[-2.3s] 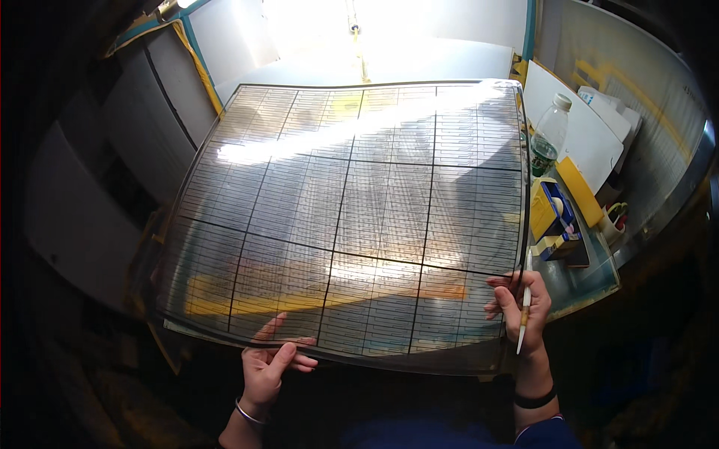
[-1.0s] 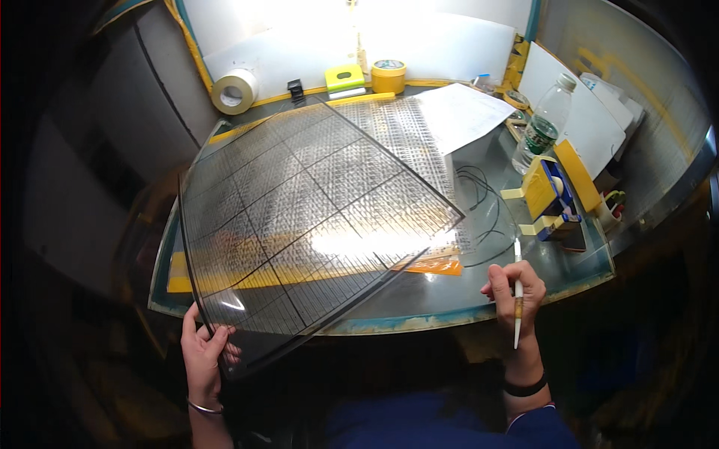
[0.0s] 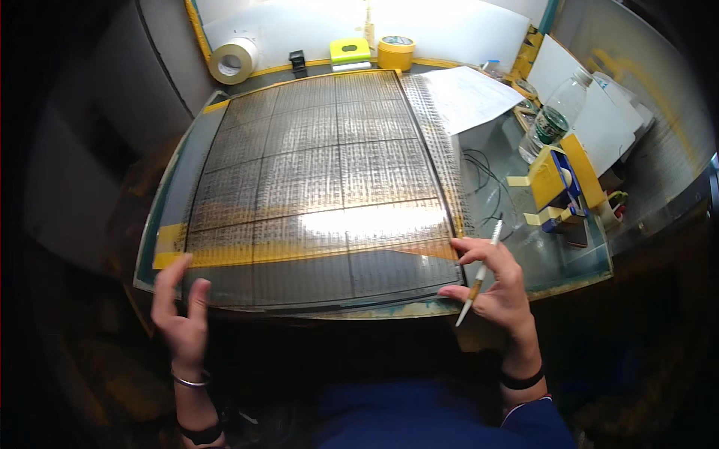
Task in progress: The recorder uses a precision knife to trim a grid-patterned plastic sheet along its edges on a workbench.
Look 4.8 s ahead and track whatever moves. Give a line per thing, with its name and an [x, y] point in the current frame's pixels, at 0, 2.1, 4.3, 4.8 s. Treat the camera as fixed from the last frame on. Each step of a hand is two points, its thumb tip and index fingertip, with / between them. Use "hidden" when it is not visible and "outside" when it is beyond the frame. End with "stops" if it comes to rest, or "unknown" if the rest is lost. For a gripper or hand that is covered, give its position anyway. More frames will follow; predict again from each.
white precision knife: [480, 275] [482, 290] [479, 296] [477, 296]
right hand: [443, 294]/[466, 264] [434, 290]/[435, 281] [433, 295]/[434, 288] [433, 296]/[434, 289]

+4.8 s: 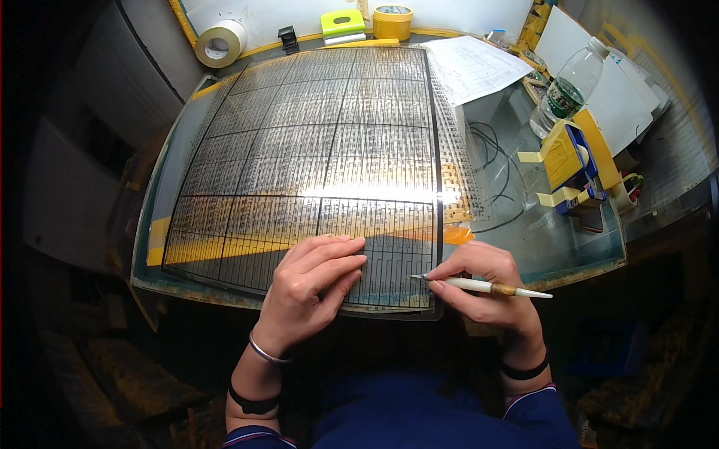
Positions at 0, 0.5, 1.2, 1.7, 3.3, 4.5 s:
clear plastic sheet with black grid: hidden hidden [307, 165] [305, 166] [336, 154] [326, 153]
white precision knife: [484, 286] [482, 287] [497, 289] [515, 300] [609, 321] [482, 334]
right hand: [435, 286]/[436, 278] [435, 288]/[434, 280] [450, 282]/[452, 276] [475, 287]/[475, 283] [584, 302]/[582, 314] [454, 315]/[455, 297]

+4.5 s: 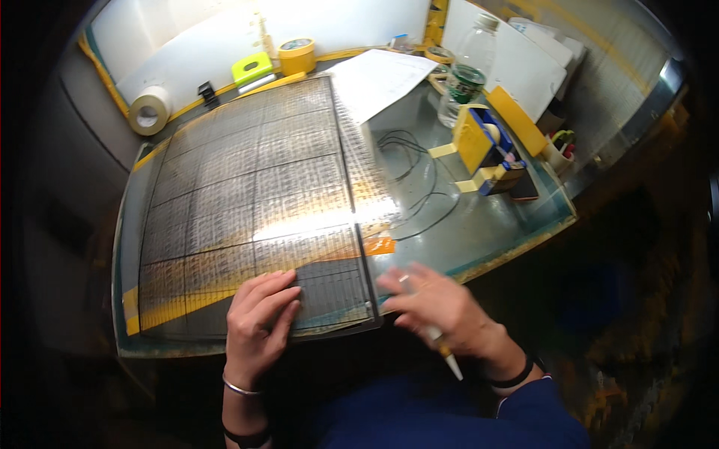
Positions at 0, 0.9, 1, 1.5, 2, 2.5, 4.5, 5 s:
clear plastic sheet with black grid: [245, 204] [235, 218] [233, 219] [234, 218] [235, 218] [235, 219] [235, 218] hidden
white precision knife: [431, 330] [439, 271] [439, 266] [417, 275] [426, 264] [419, 276] [417, 275] [411, 269]
left hand: [295, 302]/[296, 289] [287, 297]/[288, 278] [285, 297]/[286, 278] [285, 294]/[287, 277] [288, 297]/[289, 281] stops
right hand: [400, 319]/[392, 303] [385, 251]/[364, 245] [383, 257]/[364, 254] [369, 285]/[371, 280] [377, 267]/[378, 269] [373, 286]/[379, 283] [373, 291]/[375, 280] [370, 279]/[369, 264]

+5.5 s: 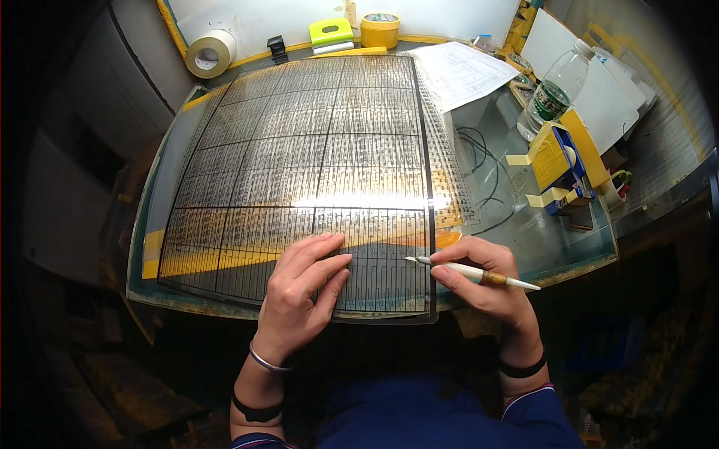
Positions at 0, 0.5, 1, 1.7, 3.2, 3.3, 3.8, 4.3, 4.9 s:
white precision knife: [475, 273] [484, 278] [490, 275] [480, 270] [490, 254] [490, 254] [502, 258] [474, 261] [469, 266]
right hand: [434, 274]/[436, 261] [433, 281]/[445, 280] [438, 281]/[452, 285] [434, 268]/[434, 257] [454, 242]/[453, 232] [452, 243]/[451, 233] [452, 257]/[457, 260] [441, 259]/[441, 240] [437, 266]/[436, 248]

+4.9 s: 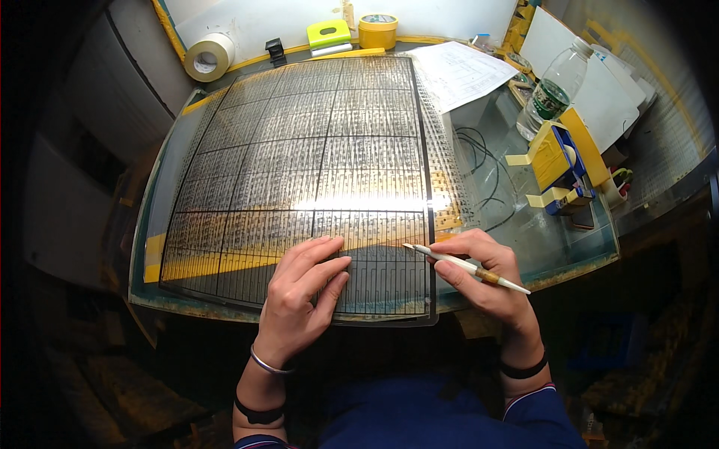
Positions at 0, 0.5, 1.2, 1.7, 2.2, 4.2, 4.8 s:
white precision knife: [469, 267] [478, 264] [487, 266] [489, 283] [465, 278] [479, 283] [476, 278]
right hand: [437, 268]/[436, 250] [441, 266]/[440, 255] [447, 263]/[449, 265] [438, 290]/[447, 290] [432, 283]/[432, 266] [438, 290]/[443, 286] [436, 281]/[441, 275]

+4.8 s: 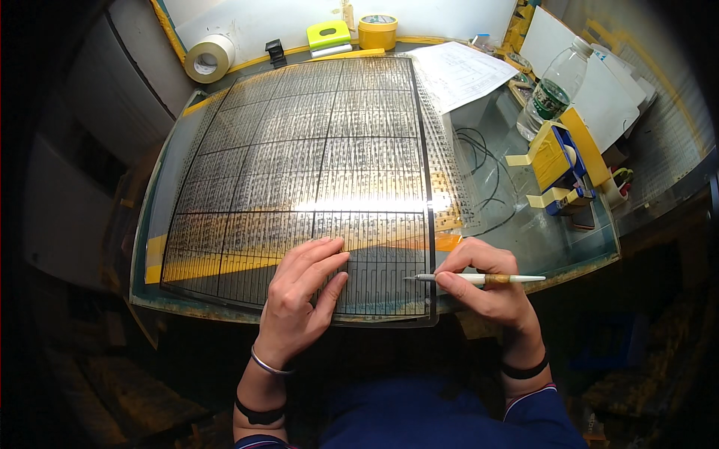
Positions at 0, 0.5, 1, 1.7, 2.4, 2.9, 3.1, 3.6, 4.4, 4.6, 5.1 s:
clear plastic sheet with black grid: [302, 178] [302, 178] [303, 178] [303, 178] [303, 178] [304, 179] [303, 179] [302, 179] [290, 182] [285, 191] [286, 203]
right hand: [437, 281]/[442, 276] [438, 278]/[442, 272] [437, 272]/[440, 259] [440, 293]/[454, 296] [435, 297]/[445, 295] [439, 296]/[448, 295] [438, 288]/[443, 284] [444, 290]/[455, 294] [453, 276]/[459, 284] [456, 272]/[449, 272] [454, 271]/[448, 269]

